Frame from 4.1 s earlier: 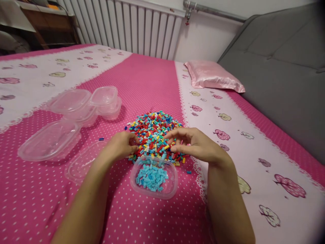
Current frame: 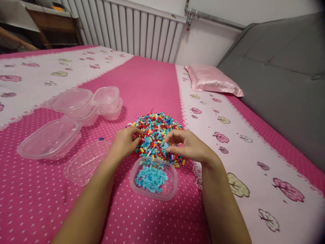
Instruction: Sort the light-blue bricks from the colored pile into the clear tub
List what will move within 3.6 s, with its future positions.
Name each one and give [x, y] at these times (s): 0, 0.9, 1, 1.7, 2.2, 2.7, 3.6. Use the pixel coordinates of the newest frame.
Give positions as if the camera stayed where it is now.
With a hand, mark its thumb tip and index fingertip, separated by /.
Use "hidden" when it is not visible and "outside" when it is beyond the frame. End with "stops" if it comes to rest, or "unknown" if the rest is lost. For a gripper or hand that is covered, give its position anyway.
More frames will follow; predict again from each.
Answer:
left hand: [140, 138]/[142, 136] [146, 144]/[147, 141] [146, 144]/[147, 140] [145, 143]/[148, 136] [144, 144]/[148, 138] [143, 144]/[146, 140] unknown
right hand: [166, 150]/[165, 146] [170, 136]/[163, 132] [172, 134]/[168, 130] [164, 135]/[160, 132] [167, 128]/[167, 126] [173, 138]/[168, 130] [170, 132]/[168, 133]

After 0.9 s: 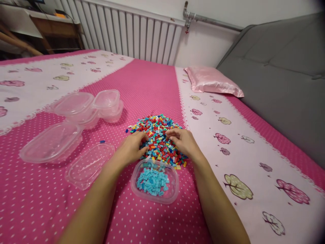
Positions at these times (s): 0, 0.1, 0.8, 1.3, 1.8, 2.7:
right hand: [171, 138]/[164, 134] [173, 135]/[168, 132] [165, 137]/[161, 134] [168, 130]/[167, 128] [174, 140]/[169, 133] [171, 134]/[169, 135]

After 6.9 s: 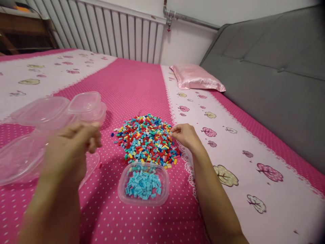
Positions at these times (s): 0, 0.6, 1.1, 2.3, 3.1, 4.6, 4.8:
left hand: [100, 122]/[98, 135] [146, 142]/[148, 137] [147, 144]/[148, 140] [127, 138]/[125, 135] [127, 138]/[125, 135] [129, 139]/[126, 136] [128, 141]/[126, 139]
right hand: [171, 136]/[170, 135] [146, 140]/[147, 138] [145, 142]/[147, 141] [159, 142]/[158, 142] [163, 126]/[164, 126] [149, 143]/[141, 139] [146, 158]/[137, 161]

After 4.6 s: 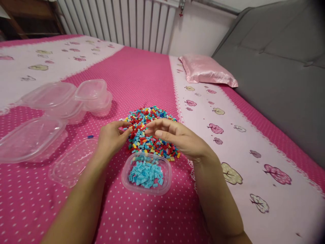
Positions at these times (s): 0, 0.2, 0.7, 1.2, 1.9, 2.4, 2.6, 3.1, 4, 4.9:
left hand: [133, 128]/[130, 126] [132, 131]/[130, 129] [138, 148]/[131, 146] [139, 144]/[138, 132] [135, 132]/[136, 124] [131, 133]/[134, 127] [132, 133]/[133, 127] [132, 135]/[136, 131] [140, 135]/[142, 129] [143, 130]/[142, 118]
right hand: [154, 133]/[145, 128] [149, 148]/[141, 150] [156, 136]/[145, 133] [165, 127]/[159, 122] [158, 129]/[159, 128] [153, 129]/[153, 125] [146, 137]/[145, 130] [157, 120]/[157, 123] [152, 123]/[156, 125] [152, 121]/[152, 125]

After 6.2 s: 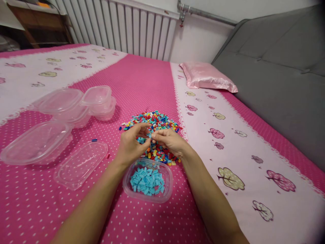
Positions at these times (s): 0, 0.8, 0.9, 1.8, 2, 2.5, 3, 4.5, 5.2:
light-blue brick: [151, 138] [155, 137] [158, 139] hidden hidden hidden hidden hidden hidden
left hand: [150, 139]/[151, 127] [154, 140]/[155, 128] [156, 140]/[155, 128] [141, 132]/[138, 130] stops
right hand: [149, 135]/[153, 142] [152, 124]/[149, 134] [152, 124]/[150, 135] [165, 150]/[157, 147] [164, 149]/[157, 147] [168, 129]/[168, 130] [176, 135]/[173, 134] [177, 124]/[179, 122] [167, 136]/[167, 136]

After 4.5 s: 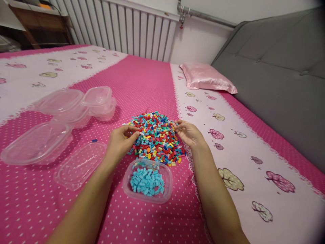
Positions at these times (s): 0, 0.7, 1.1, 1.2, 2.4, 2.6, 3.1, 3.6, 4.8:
right hand: [176, 125]/[179, 123] [167, 137]/[167, 137] [165, 137]/[167, 139] [164, 136]/[168, 138] [170, 131]/[171, 131] [177, 122]/[178, 120] [173, 126]/[174, 126] [171, 131]/[173, 130] [173, 135]/[173, 133]

